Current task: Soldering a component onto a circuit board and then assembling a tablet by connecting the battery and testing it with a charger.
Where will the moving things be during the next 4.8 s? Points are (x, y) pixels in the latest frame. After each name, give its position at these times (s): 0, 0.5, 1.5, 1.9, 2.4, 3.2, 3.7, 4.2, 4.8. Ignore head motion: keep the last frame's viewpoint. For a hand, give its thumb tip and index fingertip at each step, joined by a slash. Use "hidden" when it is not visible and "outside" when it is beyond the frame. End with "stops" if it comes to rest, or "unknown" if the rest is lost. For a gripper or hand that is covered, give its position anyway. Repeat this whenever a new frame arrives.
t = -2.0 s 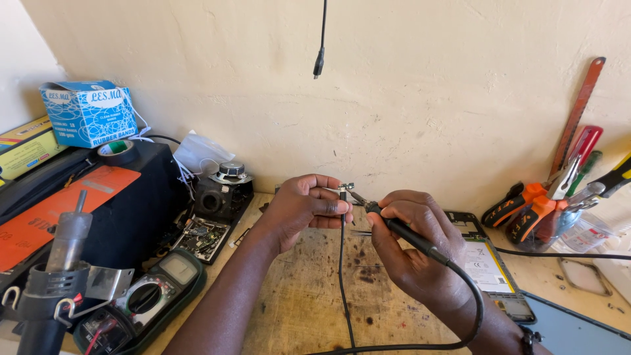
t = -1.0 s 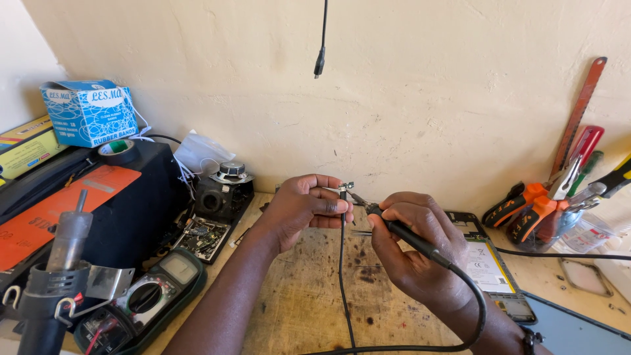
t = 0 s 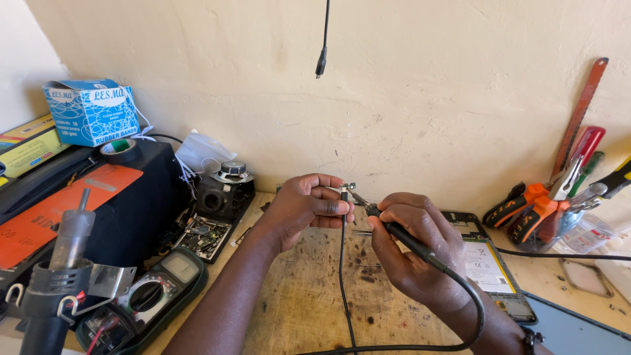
black soldering iron: (400, 234) (401, 237) (435, 216) (391, 211) (361, 229) stops
small circuit board with charging port: (348, 185) (348, 185) (345, 185) (328, 161) (332, 166) stops
black USB charging cable: (341, 276) (342, 276) (339, 274) (328, 266) stops
left hand: (350, 204)/(344, 186) (348, 204)/(345, 187) (343, 201)/(340, 186) (321, 187)/(323, 164) (325, 190)/(328, 169) stops
right hand: (375, 219)/(386, 215) (378, 225)/(385, 222) (410, 199)/(421, 205) (380, 210)/(387, 208) (353, 224)/(359, 224) stops

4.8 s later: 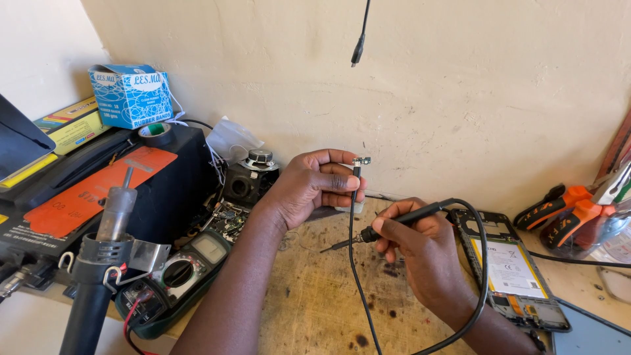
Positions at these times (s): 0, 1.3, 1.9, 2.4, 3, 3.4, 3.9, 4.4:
black soldering iron: (385, 227) (444, 215) (443, 217) (438, 220) (439, 222) (436, 224) (432, 223) (431, 227)
small circuit board with charging port: (363, 161) (369, 180) stops
left hand: (354, 184)/(357, 163) (367, 199)/(363, 181) stops
right hand: (377, 221)/(384, 222) (416, 204)/(430, 203) (414, 205)/(428, 203) (411, 208)/(425, 208) (412, 209)/(427, 209) (409, 212)/(423, 210) (408, 211)/(422, 209) (406, 216)/(419, 213)

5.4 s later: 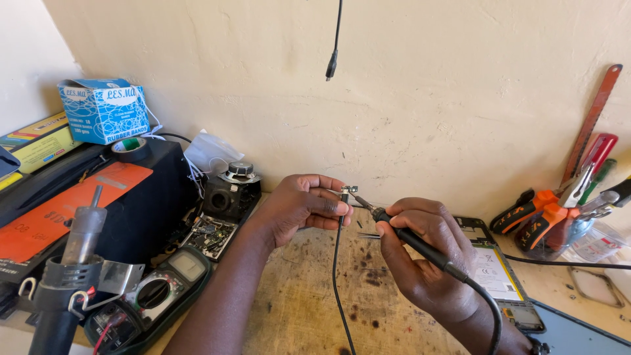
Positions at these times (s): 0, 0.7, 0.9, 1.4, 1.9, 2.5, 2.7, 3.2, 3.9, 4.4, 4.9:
black soldering iron: (406, 236) (402, 240) (402, 241) (400, 241) (400, 241) (405, 244) (405, 244) (425, 233) (424, 242) (413, 242) (409, 242)
right hand: (383, 226)/(395, 222) (380, 229)/(390, 225) (380, 230)/(389, 226) (379, 231)/(389, 226) (378, 230)/(389, 226) (384, 231)/(395, 229) (385, 232)/(396, 231) (401, 218)/(419, 217) (398, 226)/(413, 226) (389, 230)/(404, 228) (385, 230)/(400, 228)

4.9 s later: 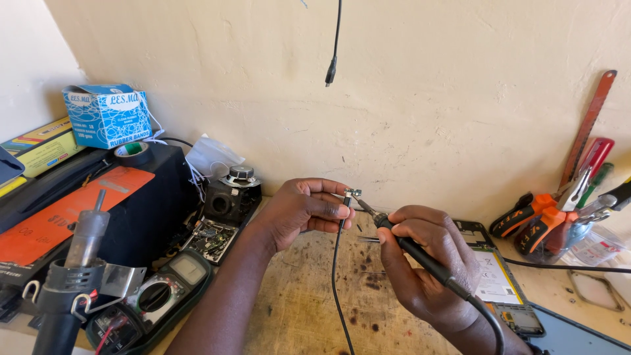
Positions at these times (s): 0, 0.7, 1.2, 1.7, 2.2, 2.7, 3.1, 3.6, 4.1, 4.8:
black soldering iron: (407, 244) (402, 245) (435, 222) (221, 142) (172, 206) (193, 218) stops
small circuit board with charging port: (353, 192) (354, 192) (356, 192) (385, 206) (384, 220) (379, 185) (370, 169) (395, 176) (376, 189) (390, 187)
black USB charging cable: (333, 276) (333, 276) (338, 275) (364, 294) (369, 317) (371, 266) (392, 264) (385, 265) (355, 263) (356, 265)
left hand: (348, 210)/(349, 194) (347, 210)/(349, 194) (351, 210)/(353, 194) (378, 222)/(377, 208) (386, 239)/(387, 213) (378, 207)/(368, 182) (371, 181)/(370, 181) (392, 190)/(382, 178) (374, 205)/(372, 198) (368, 200)/(371, 194)
right hand: (385, 232)/(399, 230) (384, 235)/(396, 233) (406, 206)/(420, 206) (198, 157)/(214, 160) (187, 216)/(171, 201) (383, 167)/(380, 163) (403, 172)/(386, 181) (410, 163)/(390, 173) (383, 186)/(373, 194) (396, 182)/(389, 186)

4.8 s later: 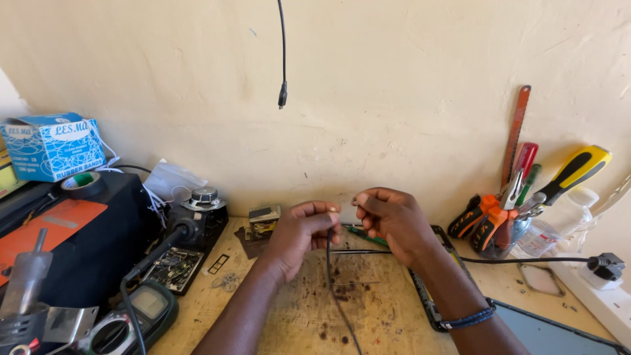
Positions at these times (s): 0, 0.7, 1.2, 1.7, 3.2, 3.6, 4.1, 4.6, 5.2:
small circuit board with charging port: (356, 202) (346, 208) (339, 217) (322, 264) stops
black USB charging cable: (329, 281) (340, 283) (335, 288) (332, 282) (381, 258) (386, 258) (414, 270) (419, 277) (417, 275)
left hand: (336, 216)/(339, 210) (337, 210)/(340, 201) (329, 214)/(326, 197) (332, 211)/(320, 191) (402, 218)/(413, 238) (409, 229)/(418, 248) (440, 237)/(445, 260) (437, 225)/(435, 258) (435, 226)/(435, 257)
right hand: (362, 197)/(356, 201) (351, 204)/(347, 196) (348, 217)/(344, 211) (339, 231)/(334, 229) outside outside outside outside outside

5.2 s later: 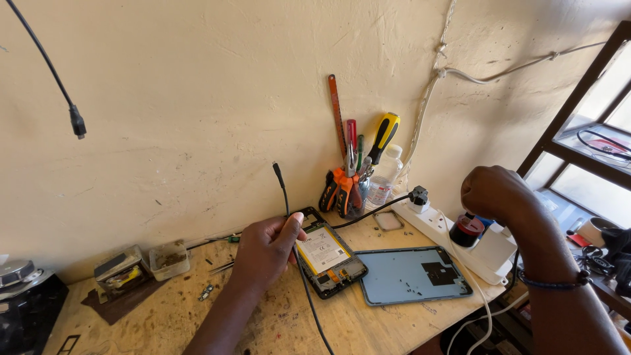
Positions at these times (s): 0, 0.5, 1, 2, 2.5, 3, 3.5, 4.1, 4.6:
black USB charging cable: (300, 263) (299, 264) (291, 261) (256, 278) (208, 268) (221, 261) (275, 151) (371, 116) (367, 139)
left hand: (297, 216)/(306, 243) (296, 216)/(305, 243) (289, 222)/(296, 231) (231, 226)/(236, 224) (125, 200)/(133, 187) (96, 202)/(130, 198) (84, 203)/(111, 189) (285, 258)/(295, 245) (279, 274)/(300, 246)
right hand: (476, 200)/(468, 207) (473, 205)/(465, 211) (404, 179)/(401, 170) (275, 219)/(300, 203) (256, 230)/(258, 225) (231, 261)/(236, 239) (364, 141)/(356, 135) (406, 125)/(400, 117) (407, 142)/(401, 133)

